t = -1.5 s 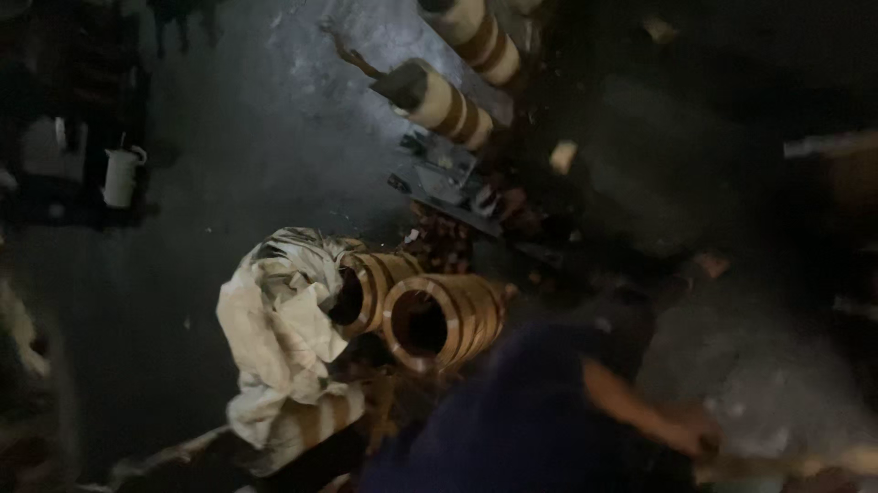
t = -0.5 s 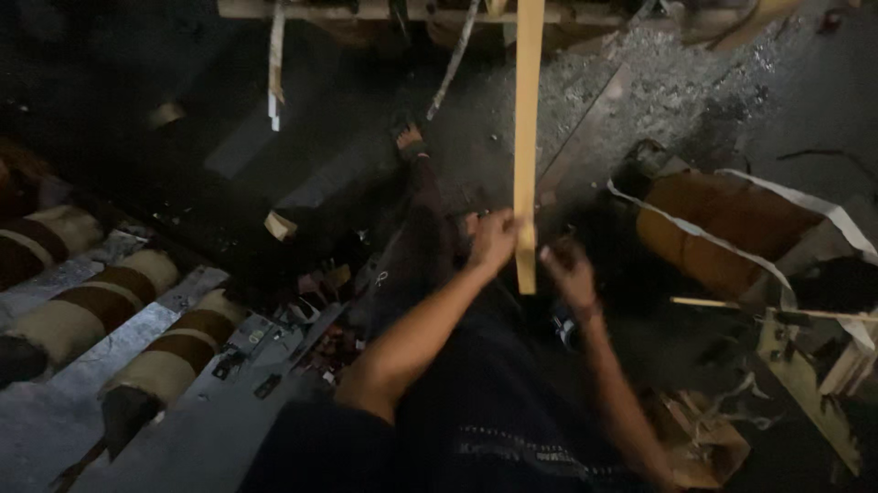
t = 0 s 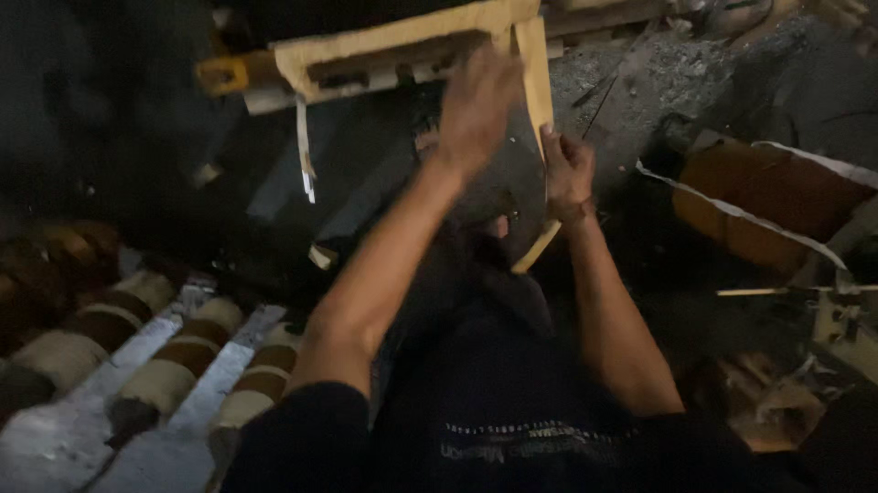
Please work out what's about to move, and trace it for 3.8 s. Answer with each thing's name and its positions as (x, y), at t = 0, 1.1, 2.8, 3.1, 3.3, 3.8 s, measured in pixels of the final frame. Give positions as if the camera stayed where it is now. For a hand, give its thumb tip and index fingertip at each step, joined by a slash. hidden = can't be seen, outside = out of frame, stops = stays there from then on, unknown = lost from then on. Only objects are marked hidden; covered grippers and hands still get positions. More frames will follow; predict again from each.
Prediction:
long narrow tan paper strip: (539, 103) outside (528, 61) (526, 58) stops
left hand: (511, 88)/(531, 58) (538, 0)/(506, 4) (508, 18)/(509, 5) (498, 17)/(497, 15) (525, 15)/(500, 28) (514, 20)/(496, 29)
right hand: (544, 115)/(536, 152) outside unknown

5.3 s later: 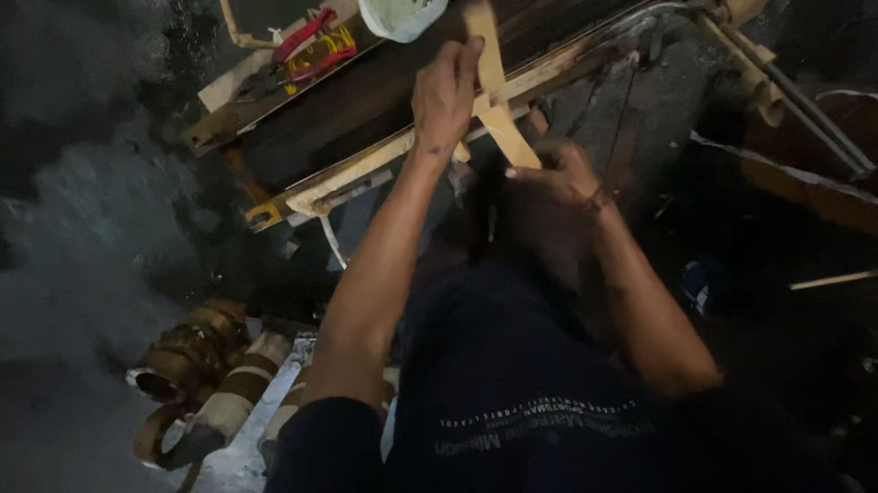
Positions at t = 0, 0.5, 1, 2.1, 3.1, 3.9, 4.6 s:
long narrow tan paper strip: (497, 116) (458, 68) (532, 63) (518, 111) (531, 105) (542, 72) (559, 45)
left hand: (474, 60)/(468, 74) (498, 75)/(495, 82) (508, 79)/(485, 103) (510, 71)/(489, 82) (508, 62)/(498, 78) (534, 64)/(510, 101) (539, 63)/(526, 101)
right hand: (506, 175)/(517, 164) (613, 57)/(543, 76) (495, 115)/(504, 99) (517, 126)/(537, 125) (529, 128)/(544, 116) (529, 109)/(542, 79) (530, 84)/(556, 75)

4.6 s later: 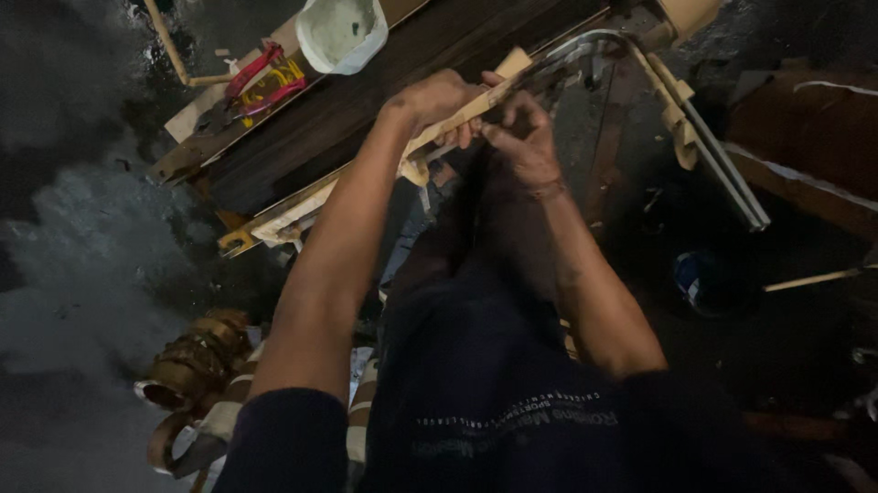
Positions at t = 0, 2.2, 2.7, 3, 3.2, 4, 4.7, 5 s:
long narrow tan paper strip: (503, 75) hidden hidden (511, 110) (492, 118) (507, 93) (487, 102) (497, 96)
left hand: (490, 89)/(481, 126) (523, 55)/(523, 58) unknown

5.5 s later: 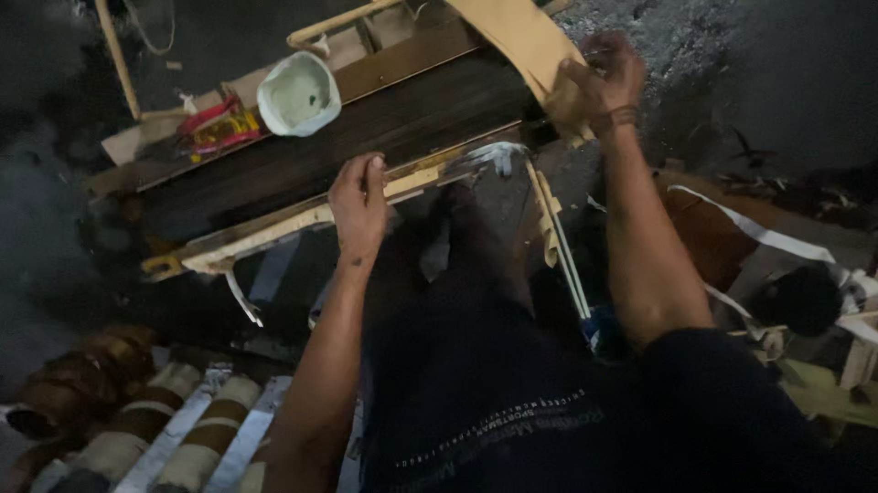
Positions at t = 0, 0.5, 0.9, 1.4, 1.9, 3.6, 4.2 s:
wide tan paper sheet: (528, 48) (558, 62) (425, 342) (425, 406) (398, 423) (224, 227) (225, 226)
folded tan paper strip: hidden hidden hidden hidden hidden (420, 277) (393, 312)
left hand: (377, 159)/(382, 156) (392, 190)/(397, 183) (469, 342)/(478, 323) (351, 347)/(360, 337) (415, 377)/(401, 336) (294, 220)/(280, 199) (400, 332)/(386, 289)
right hand: (558, 51)/(584, 28) (584, 32)/(584, 24) (466, 347)/(461, 288) (462, 472)/(458, 420) (478, 459)/(476, 418) (423, 275)/(433, 265) (397, 321)/(410, 295)

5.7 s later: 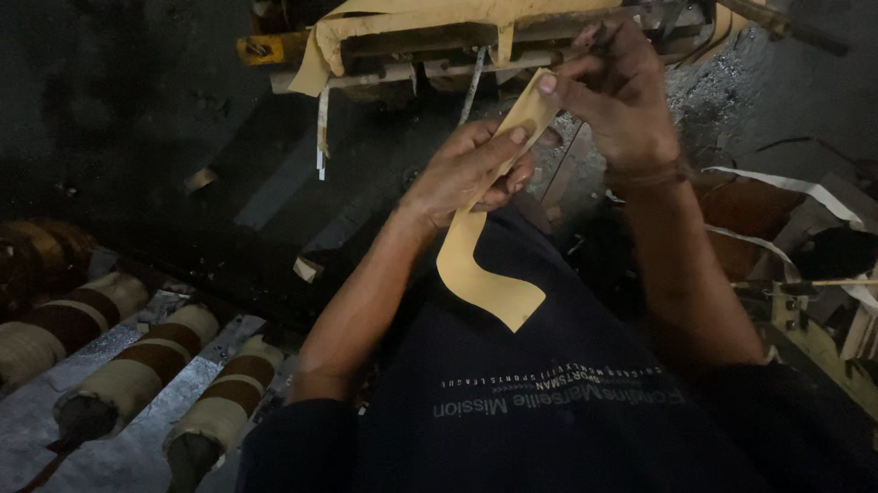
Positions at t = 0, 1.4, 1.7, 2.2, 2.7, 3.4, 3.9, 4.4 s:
folded tan paper strip: (473, 219) (613, 92) (516, 115) (471, 134) (480, 131) (555, 130) (561, 104) (590, 127)
left hand: (523, 129)/(539, 155) (457, 175)/(459, 191) (499, 110)/(492, 82) (455, 94)/(463, 105) (464, 61)/(474, 68) (482, 44)/(474, 48) (487, 43)/(483, 40) (500, 38)/(475, 41)
right hand: (545, 82)/(570, 48) (754, 17)/outside (507, 74)/(515, 33) unknown

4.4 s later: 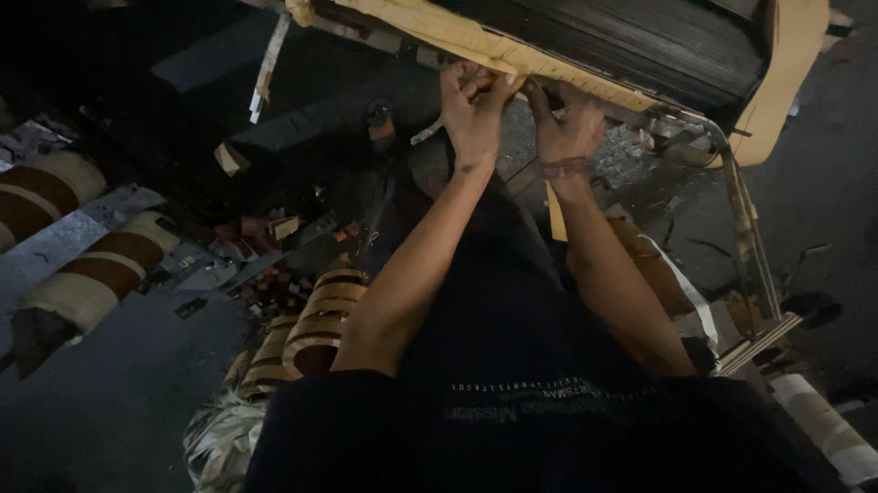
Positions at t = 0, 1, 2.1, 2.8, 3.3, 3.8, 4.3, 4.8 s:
folded tan paper strip: (554, 205) (509, 85) (514, 72) (531, 58) (527, 42) (506, 14) (478, 72) (480, 80)
left hand: (512, 66)/(486, 48) (437, 34)/(432, 22) (508, 98)/(512, 79) (521, 78)/(528, 52) (521, 71)/(530, 49) (487, 65)/(503, 52) (501, 54)/(484, 51) (509, 56)/(508, 57)
right hand: (530, 86)/(539, 80) (527, 91)/(537, 82) (528, 82)/(537, 72) (537, 54)/(546, 67) (509, 14)/(522, 4) unknown

